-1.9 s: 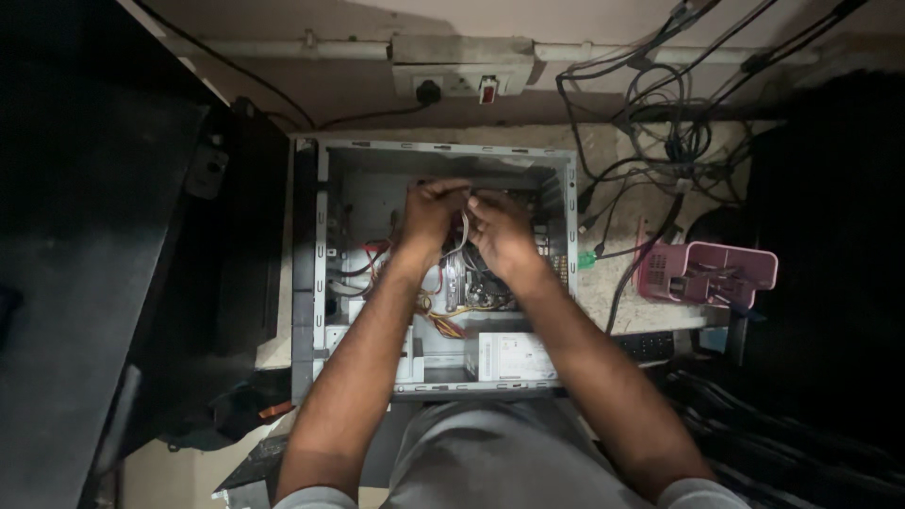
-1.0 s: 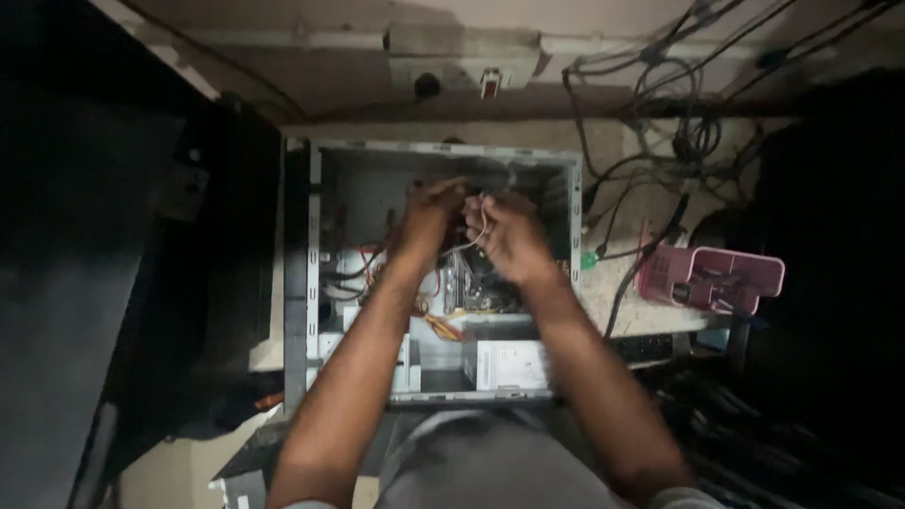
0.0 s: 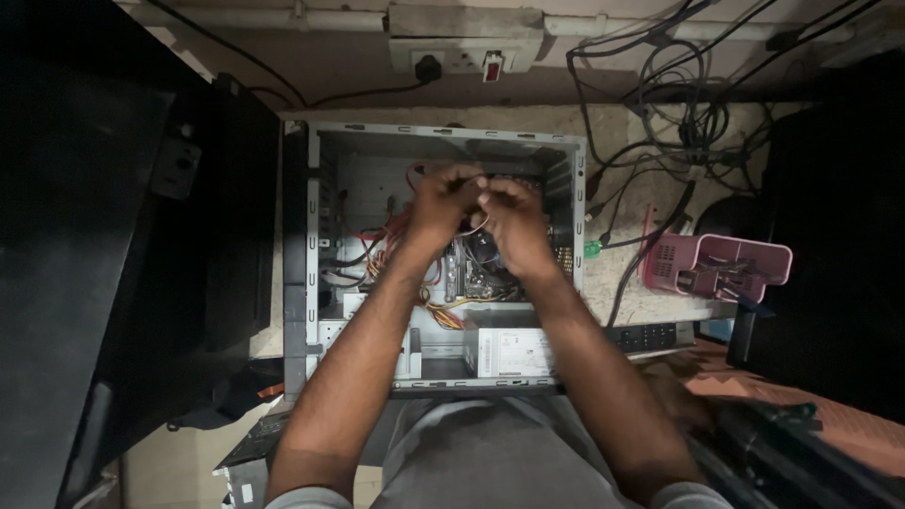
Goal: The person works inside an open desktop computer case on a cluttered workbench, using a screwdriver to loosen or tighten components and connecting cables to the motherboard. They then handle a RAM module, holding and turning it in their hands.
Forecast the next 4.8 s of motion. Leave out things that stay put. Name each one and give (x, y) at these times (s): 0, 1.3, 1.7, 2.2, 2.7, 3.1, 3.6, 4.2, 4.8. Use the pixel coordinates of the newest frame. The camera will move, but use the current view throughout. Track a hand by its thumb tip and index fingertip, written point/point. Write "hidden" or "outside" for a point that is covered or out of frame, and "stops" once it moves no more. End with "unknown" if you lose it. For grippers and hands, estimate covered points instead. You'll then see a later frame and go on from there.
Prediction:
thin white cable with connector: (484, 221) (513, 188) (488, 211) (468, 211) stops
left hand: (480, 183)/(484, 180) (493, 202)/(482, 181) (480, 244)/(463, 224) (461, 239)/(462, 213) (450, 229)/(451, 205) (456, 241)/(448, 222) (453, 229)/(454, 219) (455, 242)/(449, 221) (452, 232)/(447, 222)
right hand: (486, 193)/(482, 185) (510, 161)/(509, 153) (489, 167)/(483, 157) (481, 174)/(473, 160) (473, 175)/(469, 169) (469, 178)/(465, 169) (468, 178)/(466, 166) (477, 174)/(469, 161) (465, 168)/(459, 156)

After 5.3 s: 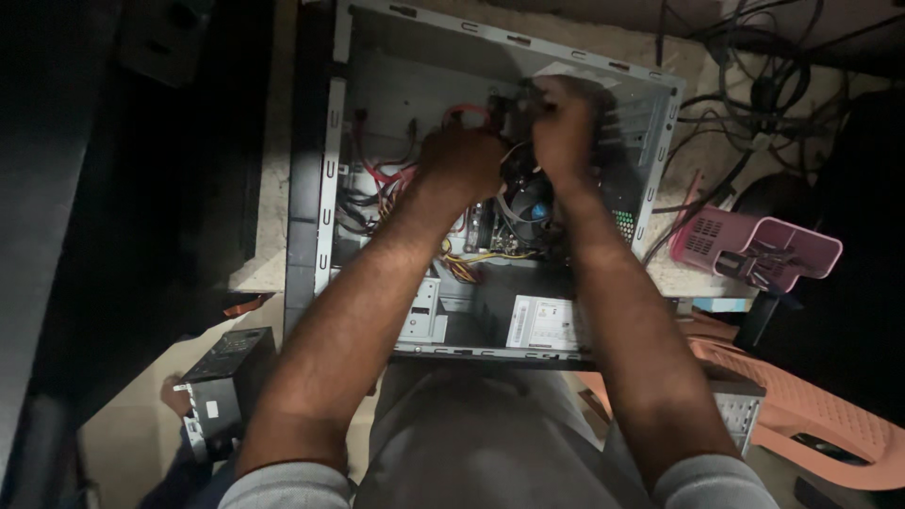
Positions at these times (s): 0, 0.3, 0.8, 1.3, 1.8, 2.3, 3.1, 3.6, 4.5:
left hand: (496, 182)/(490, 158) (492, 181)/(490, 161) (494, 165)/(489, 143) (498, 177)/(488, 156) (497, 178)/(483, 154) (500, 162)/(505, 112) (493, 169)/(486, 140) (504, 169)/(490, 139) (511, 174)/(511, 136)
right hand: (537, 101)/(527, 77) (530, 94)/(527, 81) (522, 94)/(509, 68) (532, 95)/(517, 63) (521, 90)/(520, 85) (528, 87)/(525, 76) (523, 89)/(524, 82) (518, 87)/(518, 74) (520, 74)/(533, 86)

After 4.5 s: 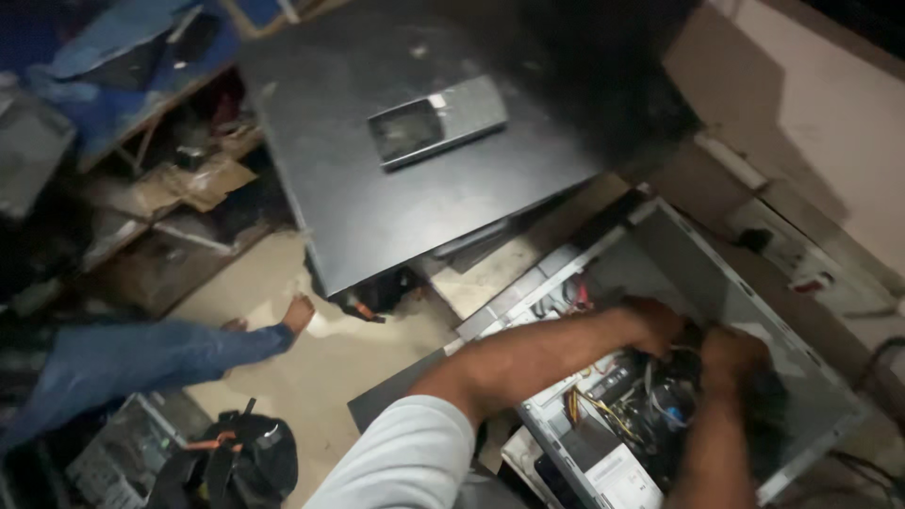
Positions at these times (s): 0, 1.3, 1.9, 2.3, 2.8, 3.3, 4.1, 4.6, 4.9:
thin white cable with connector: (684, 348) (701, 353) (702, 348) (713, 352) (705, 350) (704, 348) (704, 361) stops
left hand: (674, 365)/(689, 344) (686, 360)/(688, 335) (676, 344)/(687, 334) (684, 342)/(682, 340) (680, 356)/(678, 339) (674, 346)/(679, 338) (691, 369)/(693, 349) (683, 362)/(690, 349) (696, 384)/(698, 357)
right hand: (719, 318)/(723, 334) (733, 324)/(738, 318) (748, 325)/(749, 322) (764, 338)/(770, 343) (757, 336)/(765, 340) (744, 329)/(753, 323) (760, 438)/(789, 427) outside outside

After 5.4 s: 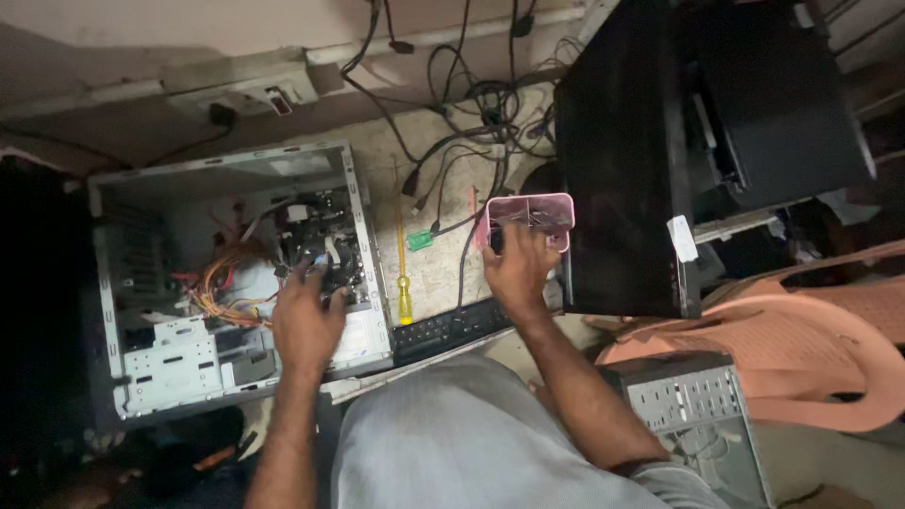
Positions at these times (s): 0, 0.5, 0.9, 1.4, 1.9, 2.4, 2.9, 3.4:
bunch of RAM modules: (534, 226) (520, 230) (531, 245) (521, 232) (527, 233) (527, 225) (548, 210) (559, 201)
left hand: (341, 293)/(322, 265) (343, 289)/(326, 268) (446, 278)/(443, 257) (495, 234)/(496, 216) (500, 230)/(507, 214) (506, 225)/(507, 218) (512, 224)/(515, 215) (512, 204)/(522, 182)
right hand: (484, 252)/(501, 228) (535, 221)/(533, 210) (519, 257)/(516, 242) (543, 217)/(541, 212) (535, 252)/(536, 237) (549, 219)/(545, 202) (588, 197)/(589, 171) (621, 191)/(623, 168)

